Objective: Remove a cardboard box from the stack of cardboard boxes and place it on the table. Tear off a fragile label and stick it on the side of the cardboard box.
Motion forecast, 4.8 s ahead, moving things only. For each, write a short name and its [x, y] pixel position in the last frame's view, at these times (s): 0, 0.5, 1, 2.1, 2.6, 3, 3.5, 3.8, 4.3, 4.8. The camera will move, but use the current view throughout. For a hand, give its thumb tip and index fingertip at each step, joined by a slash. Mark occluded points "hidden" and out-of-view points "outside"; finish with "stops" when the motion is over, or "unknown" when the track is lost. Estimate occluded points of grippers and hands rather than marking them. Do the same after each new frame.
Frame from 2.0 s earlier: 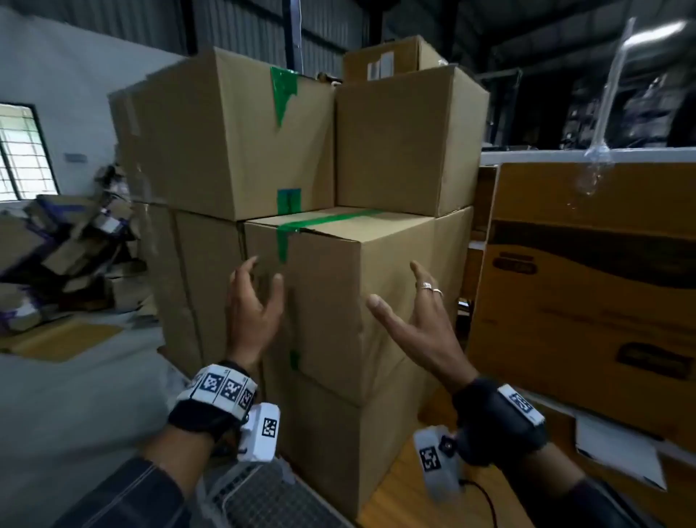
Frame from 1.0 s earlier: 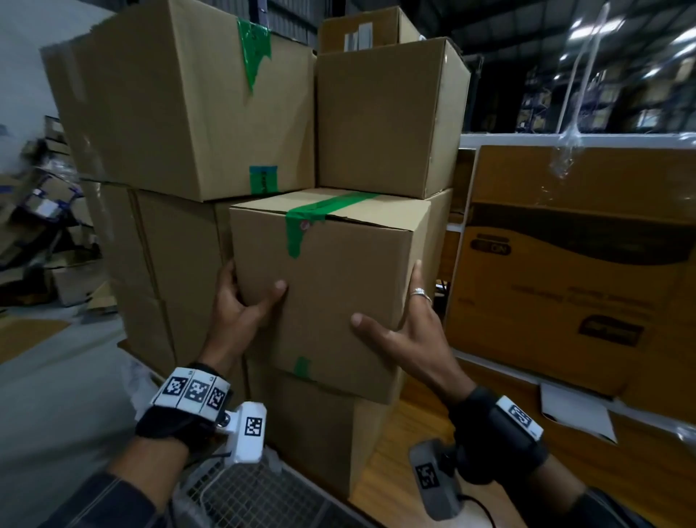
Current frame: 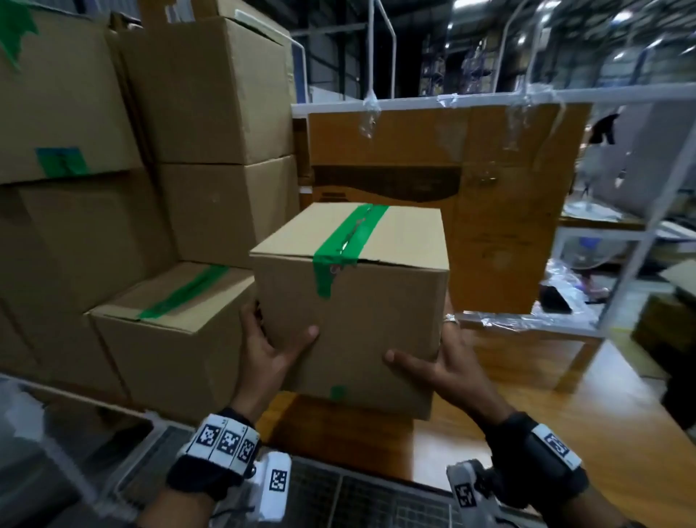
cardboard box with green tape: [353, 305] [355, 344] [345, 348] [336, 344] stops
white strip of fragile labels: [419, 321] [419, 321] [419, 321] [419, 321] [419, 321] [417, 319] [418, 318] [442, 336] [481, 417] [480, 430]
left hand: [314, 333]/[268, 293] [323, 386]/[284, 348] [315, 390]/[279, 349] [484, 399]/[476, 380] [462, 420]/[448, 398] [459, 424]/[445, 402] [459, 426]/[446, 403] [460, 426]/[446, 404] [477, 448]/[456, 415] [469, 462]/[460, 423]
right hand: [393, 359]/[425, 305] [387, 399]/[411, 359] [377, 405]/[403, 356] [440, 353]/[439, 340] [446, 367]/[435, 336] [428, 342]/[421, 324] [432, 326]/[427, 314] [459, 353]/[449, 338] [512, 451]/[501, 434] [509, 452]/[505, 427]

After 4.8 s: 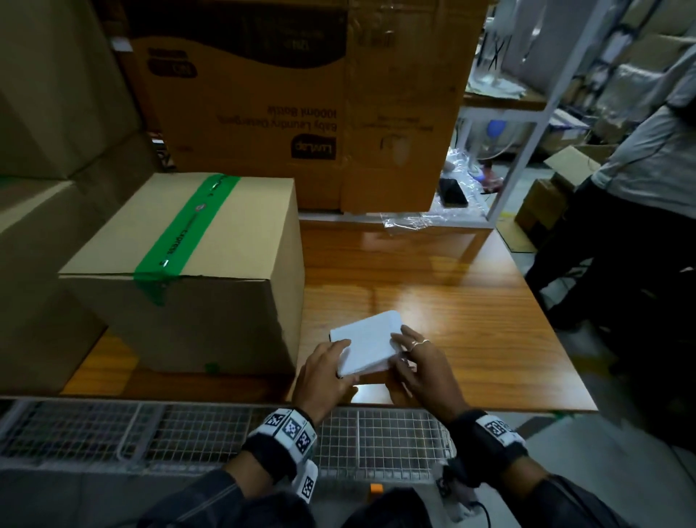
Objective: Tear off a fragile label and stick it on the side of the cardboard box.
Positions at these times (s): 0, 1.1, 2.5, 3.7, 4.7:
white strip of fragile labels: [368, 342] [387, 353] [368, 363] [375, 391] [375, 358]
single fragile label: hidden [444, 341] [435, 345] [411, 327] [435, 313]
left hand: [356, 373]/[349, 337] [396, 374]/[389, 331] [406, 391]/[396, 351] [391, 365]/[391, 353] [377, 336]/[371, 324]
right hand: [393, 358]/[392, 334] [422, 376]/[414, 371] [414, 368]/[420, 366] [405, 350]/[397, 343] [470, 300]/[464, 306]

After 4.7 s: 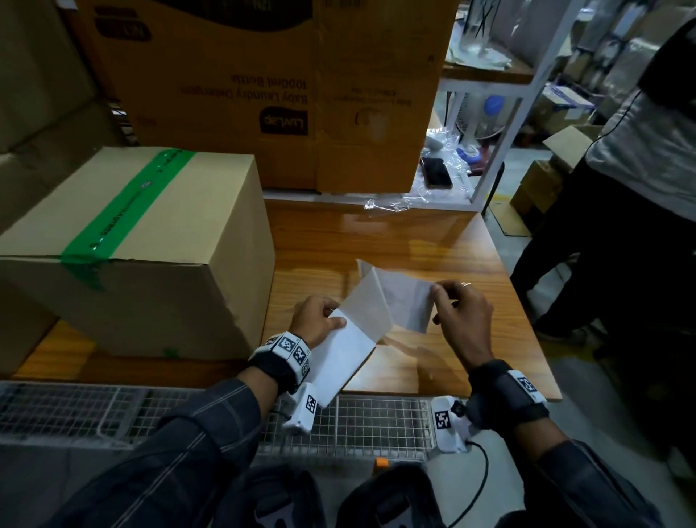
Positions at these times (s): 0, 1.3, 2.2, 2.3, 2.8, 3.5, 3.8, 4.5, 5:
white strip of fragile labels: [346, 343] [347, 344] [354, 321] stops
single fragile label: [400, 299] [389, 282] [286, 338] [263, 345] [177, 338] [182, 315] [185, 314] [192, 307] [199, 304]
left hand: [344, 322]/[339, 309] [370, 264]/[382, 277] [250, 333]/[253, 318] [217, 336]/[220, 328] [111, 317]/[111, 308] [118, 281]/[120, 278] [121, 278]/[125, 277] [132, 273]/[100, 266] [180, 272]/[171, 239]
right hand: [437, 286]/[430, 292] [400, 325]/[397, 315] [308, 314]/[303, 315] [281, 326]/[276, 325] [198, 310]/[197, 311] [201, 291]/[205, 294] [202, 286]/[207, 292] [210, 273]/[217, 283] [213, 276]/[219, 285]

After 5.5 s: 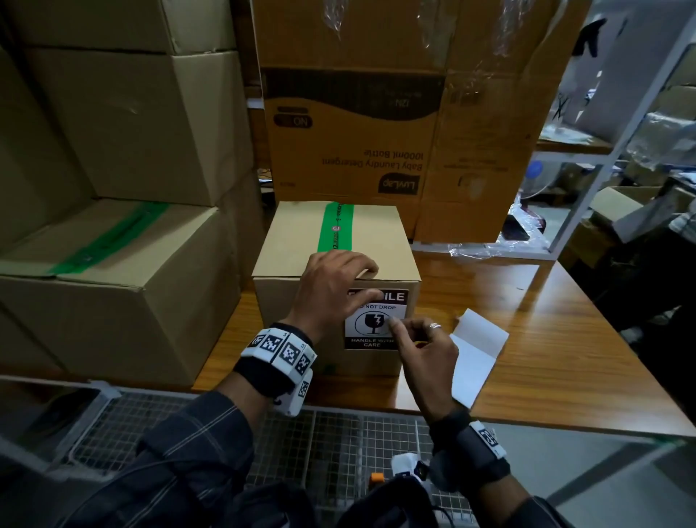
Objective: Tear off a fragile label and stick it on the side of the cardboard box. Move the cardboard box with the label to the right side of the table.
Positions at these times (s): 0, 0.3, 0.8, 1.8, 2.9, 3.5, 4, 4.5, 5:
cardboard box with green tape: [337, 281] [337, 281] [332, 282] [329, 277] [531, 250] [535, 263] stops
white strip of fragile labels: [474, 356] [474, 356] [474, 356] [474, 356] [474, 356] [474, 356] [474, 356] [466, 361] [434, 358]
single fragile label: [375, 320] [372, 317] [371, 316] [367, 309] [599, 260] [614, 273] stops
left hand: [381, 294]/[374, 270] [368, 290]/[358, 260] [353, 336]/[257, 304] [309, 306]/[253, 292] [534, 251]/[490, 229] [557, 268]/[517, 251] [543, 279]/[510, 253] [468, 344]/[444, 321] [442, 401]/[421, 350]
right hand: [394, 320]/[397, 327] [395, 331]/[414, 326] [369, 323]/[408, 297] [379, 332]/[407, 295] [649, 254]/[609, 256] [659, 262]/[626, 265] [653, 269]/[630, 275] [532, 334]/[536, 327] [478, 349]/[479, 337]

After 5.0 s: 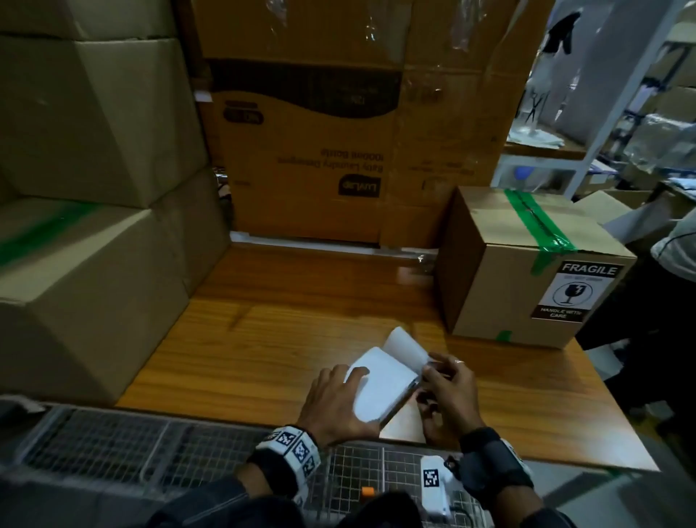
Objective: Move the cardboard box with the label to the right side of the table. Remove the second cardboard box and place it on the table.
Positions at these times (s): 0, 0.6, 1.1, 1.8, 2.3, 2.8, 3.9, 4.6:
white strip of fragile labels: [384, 376] [302, 352] [268, 359] [263, 358] [264, 345] [251, 339] [249, 331] [249, 331]
left hand: [380, 427]/[367, 368] [288, 397]/[273, 338] [261, 367]/[251, 342] [236, 360]/[243, 345] [238, 376]/[251, 352] [199, 349]/[211, 336] outside outside
right hand: [427, 368]/[430, 355] [318, 369]/[317, 361] [272, 359]/[262, 353] [261, 377]/[265, 361] [249, 347]/[269, 322] [244, 332]/[253, 313] outside/[15, 275] [31, 336]/[77, 264]

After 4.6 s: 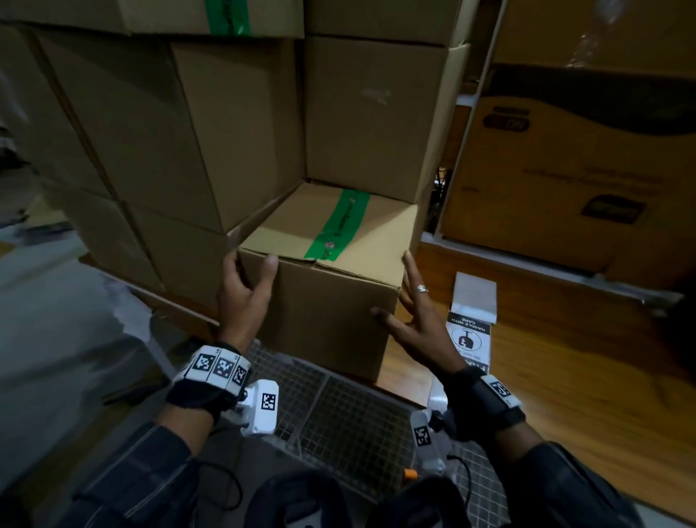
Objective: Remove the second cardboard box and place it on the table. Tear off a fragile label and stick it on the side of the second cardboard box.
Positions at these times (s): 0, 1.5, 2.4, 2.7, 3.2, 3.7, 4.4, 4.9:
cardboard box with green tape: [326, 278] [688, 375] [669, 372] stops
white strip of fragile labels: [470, 332] [470, 332] [470, 332] [470, 332] [446, 345] [438, 355] [432, 372] [433, 379]
left hand: [274, 257]/[252, 248] outside/[658, 330] [546, 376]/[543, 344] [478, 396]/[475, 372] [435, 403]/[434, 401] [405, 376]/[396, 342] [398, 407]/[375, 399] [410, 405]/[409, 406]
right hand: [374, 310]/[407, 252] outside outside [613, 503]/[620, 487] [460, 367]/[456, 355] [425, 386]/[430, 363] [422, 420]/[424, 389] [432, 407]/[423, 384]

